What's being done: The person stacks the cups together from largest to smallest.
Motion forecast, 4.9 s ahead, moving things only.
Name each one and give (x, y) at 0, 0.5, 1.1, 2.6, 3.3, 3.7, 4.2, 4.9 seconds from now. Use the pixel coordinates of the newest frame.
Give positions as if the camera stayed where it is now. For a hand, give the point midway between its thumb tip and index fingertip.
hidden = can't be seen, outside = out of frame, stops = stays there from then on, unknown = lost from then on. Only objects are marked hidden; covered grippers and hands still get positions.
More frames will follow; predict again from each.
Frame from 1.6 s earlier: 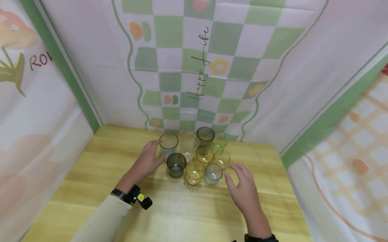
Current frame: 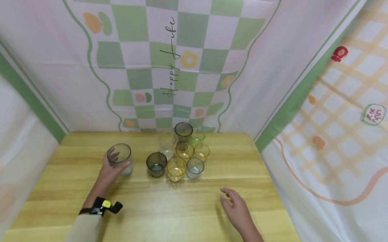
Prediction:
tall blue-gray cup: (121, 159) (116, 188) (145, 196) stops
left hand: (128, 154) (125, 186) (155, 197) stops
right hand: (228, 193) (223, 195) (219, 191) (185, 126) (165, 138) unknown

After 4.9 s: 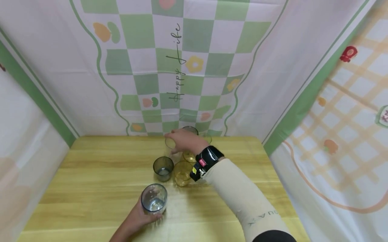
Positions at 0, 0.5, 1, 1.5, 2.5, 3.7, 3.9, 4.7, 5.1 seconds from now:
tall clear cup: (174, 147) (176, 145) (176, 150) (166, 168) (156, 190) (153, 196) stops
right hand: (174, 145) (178, 141) (177, 145) (169, 166) (159, 194) (160, 195) (164, 192) (205, 189) (212, 197)

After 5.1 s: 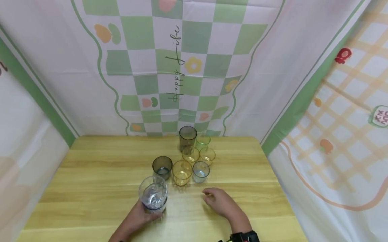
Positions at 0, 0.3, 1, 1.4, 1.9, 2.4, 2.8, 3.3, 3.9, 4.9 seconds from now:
tall smoky gray cup: (188, 138) (188, 138) (188, 138) (188, 138) (188, 138) (184, 137) (185, 137) (185, 137) (176, 141) (172, 143)
right hand: (211, 195) (215, 193) (219, 136) (201, 120) (191, 128) (190, 130) (189, 130) (189, 130) (181, 134) (176, 140)

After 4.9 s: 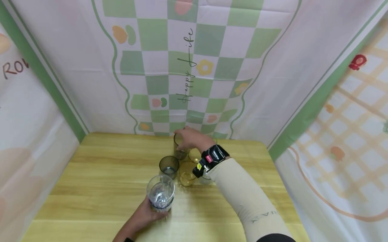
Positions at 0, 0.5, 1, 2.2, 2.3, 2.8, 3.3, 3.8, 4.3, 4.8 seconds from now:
tall smoky gray cup: (181, 144) (183, 144) (185, 150) (163, 170) (163, 172) (160, 182) stops
right hand: (184, 141) (186, 139) (186, 146) (165, 174) (164, 177) (160, 185) (159, 188) (165, 185) (204, 172) (229, 192)

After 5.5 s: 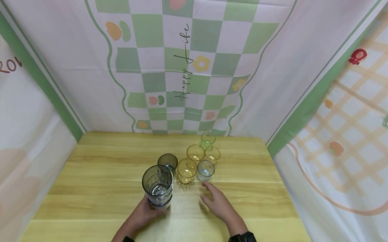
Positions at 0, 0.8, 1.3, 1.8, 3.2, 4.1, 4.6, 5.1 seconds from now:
large amber cup: (187, 171) (187, 171) (185, 172) (185, 172) (193, 185) (196, 184) (195, 172) (193, 157)
small blue-gray cup: (206, 170) (212, 163) (213, 167) stops
right hand: (209, 187) (202, 161) (188, 162) (185, 164) (194, 185) (198, 186) (195, 169) (192, 154)

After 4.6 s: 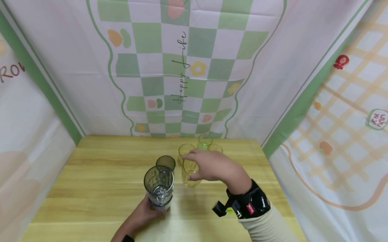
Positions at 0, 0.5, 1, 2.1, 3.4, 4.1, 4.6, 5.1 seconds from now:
large amber cup: (192, 171) (190, 156) (178, 155) (157, 178) stops
right hand: (193, 168) (190, 153) (178, 154) (155, 177) (208, 194) (200, 175) (197, 150) (185, 147)

